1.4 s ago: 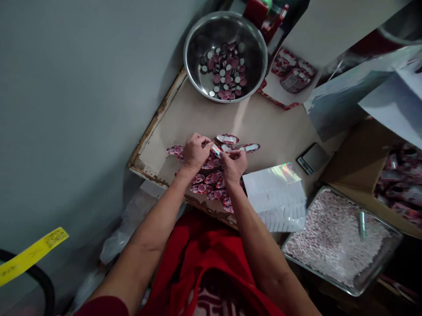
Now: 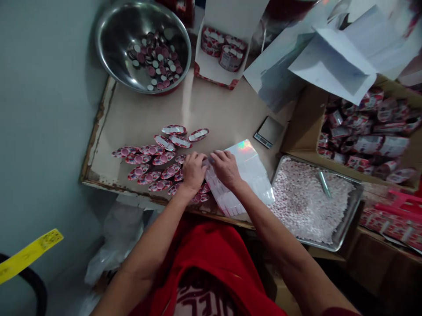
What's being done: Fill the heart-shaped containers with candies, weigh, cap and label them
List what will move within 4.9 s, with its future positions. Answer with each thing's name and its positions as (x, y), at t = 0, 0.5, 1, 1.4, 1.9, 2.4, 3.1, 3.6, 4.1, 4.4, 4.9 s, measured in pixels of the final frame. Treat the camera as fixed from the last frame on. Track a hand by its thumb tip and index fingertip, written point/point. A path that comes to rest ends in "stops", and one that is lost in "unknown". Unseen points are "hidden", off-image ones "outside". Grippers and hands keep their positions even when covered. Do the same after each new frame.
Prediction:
holographic sticker strip: hidden hidden (207, 174) (186, 177) (152, 164) (153, 151) stops
holographic sticker strip: hidden hidden (204, 196) (184, 201) hidden hidden hidden hidden (135, 172) (136, 177) (154, 165)
left hand: (205, 166)/(207, 161) (207, 165)/(206, 161) (179, 163)/(199, 170) (176, 173)/(184, 172) (143, 165)/(145, 167) (143, 152)/(142, 153) (126, 177)/(144, 173) (146, 177)/(149, 180) (130, 177)/(130, 180) (134, 181)/(134, 184) (152, 168)/(153, 170)
right hand: (213, 161)/(209, 155) (219, 179)/(217, 179) (212, 181)/(218, 182) (185, 187)/(197, 187) (154, 162)/(163, 165) (159, 151)/(162, 153) (154, 149)/(168, 154) (149, 158)/(169, 156) (156, 155)/(159, 163) (144, 174)/(153, 169) (160, 161)/(167, 162)

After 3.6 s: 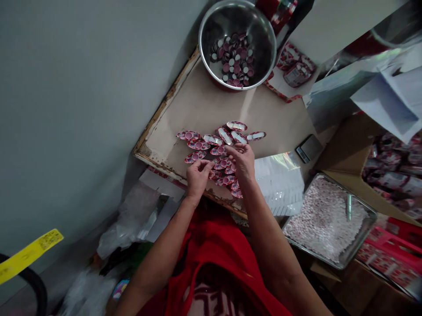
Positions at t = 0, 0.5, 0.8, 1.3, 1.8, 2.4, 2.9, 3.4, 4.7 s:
left hand: (214, 162)/(212, 165) (216, 158)/(212, 161) (219, 162)/(213, 165) (214, 155)/(212, 157) (213, 151)/(211, 153) (210, 149)/(206, 144) (264, 160)/(262, 158) (259, 159)/(261, 161) (256, 161)/(257, 165)
right hand: (226, 145)/(236, 147) (238, 144)/(227, 152) (228, 158)/(227, 155) (229, 150)/(229, 153) (229, 146)/(228, 149) (236, 147)/(239, 147) (274, 159)/(269, 154) (269, 160)/(267, 152) (269, 171)/(262, 165)

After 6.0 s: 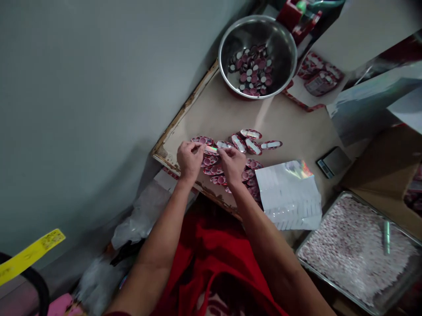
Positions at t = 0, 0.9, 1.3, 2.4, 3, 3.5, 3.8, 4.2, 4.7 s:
holographic sticker strip: (211, 149) (203, 140) stops
left hand: (204, 146)/(202, 146) (196, 139)/(194, 140) (198, 139)/(183, 137) (201, 150)/(199, 153) (202, 147)/(201, 147) (225, 152)/(224, 149) (275, 171)/(270, 167) (277, 168)/(278, 169) (277, 173)/(275, 169)
right hand: (220, 148)/(219, 153) (209, 139)/(211, 142) (211, 139)/(222, 134) (216, 150)/(224, 149) (218, 149)/(223, 147) (235, 157)/(235, 158) (305, 173)/(300, 170) (304, 172)/(300, 165) (290, 167)/(282, 167)

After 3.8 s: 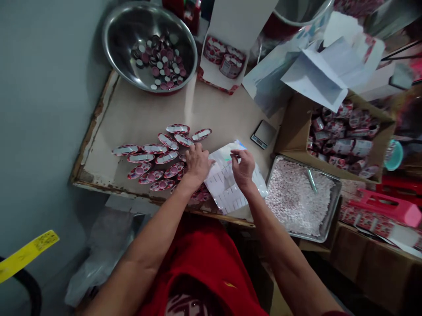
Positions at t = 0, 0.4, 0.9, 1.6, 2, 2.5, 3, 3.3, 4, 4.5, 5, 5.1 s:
holographic sticker sheet: (232, 177) (233, 175) (228, 177) (226, 186) (228, 183) (231, 176) stops
holographic sticker strip: hidden hidden hidden hidden hidden (215, 176) (166, 186) (147, 169) (146, 170) (139, 173) stops
holographic sticker strip: hidden hidden hidden hidden hidden (224, 195) hidden hidden hidden hidden hidden (160, 180)
left hand: (212, 160)/(208, 157) (211, 157)/(211, 158) (209, 162)/(208, 158) (214, 168)/(215, 169) (217, 163)/(220, 164) (192, 168)/(206, 174) (151, 188)/(152, 188) (134, 175)/(132, 176) (136, 175)/(132, 178) (127, 182)/(131, 185) (138, 186)/(143, 187) (143, 186)/(143, 187)
right hand: (234, 154)/(231, 152) (231, 153)/(227, 148) (220, 153)/(215, 154) (227, 172)/(217, 170) (238, 175)/(235, 179) (219, 186)/(221, 187) (164, 187)/(171, 189) (145, 166)/(151, 167) (147, 166)/(153, 167) (139, 168)/(153, 167) (136, 177)/(151, 172) (150, 181)/(160, 172)

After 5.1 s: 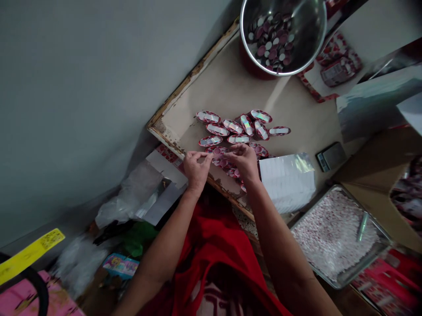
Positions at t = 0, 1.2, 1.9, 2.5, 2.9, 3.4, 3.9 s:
holographic sticker strip: hidden hidden hidden hidden (333, 176) (323, 185) (262, 175)
left hand: (211, 154)/(209, 155) (236, 148)/(227, 143) (295, 154)/(292, 156) (308, 156)/(307, 158) (304, 154)/(304, 157) (295, 165)/(291, 175) (250, 171)/(245, 173)
right hand: (224, 152)/(231, 148) (244, 152)/(244, 153) (302, 160)/(296, 151) (316, 165)/(312, 153) (326, 179)/(322, 180) (343, 192)/(329, 194) (270, 174)/(267, 182)

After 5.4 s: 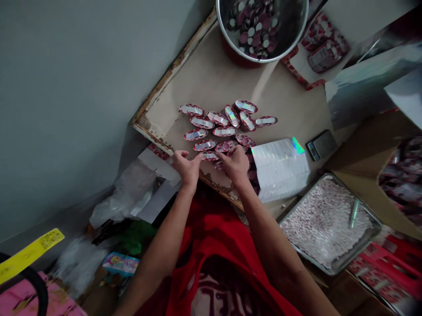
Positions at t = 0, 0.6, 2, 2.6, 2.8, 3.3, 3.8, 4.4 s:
holographic sticker sheet: (280, 169) (280, 169) (280, 169) (285, 171) (296, 173) (303, 173) (314, 167) (335, 158)
holographic sticker strip: hidden hidden hidden hidden hidden hidden (384, 172) (319, 173)
left hand: (201, 156)/(188, 154) (226, 167)/(222, 169) (214, 144)/(210, 141) (298, 140)/(294, 142) (312, 142)/(306, 146) (324, 147)/(321, 151) (353, 129)/(354, 124) (318, 171)/(302, 169)
right hand: (218, 153)/(229, 153) (226, 146)/(236, 154) (238, 140)/(241, 139) (319, 161)/(319, 152) (332, 144)/(326, 135) (331, 162)/(328, 149) (403, 175)/(397, 180) (338, 175)/(330, 173)

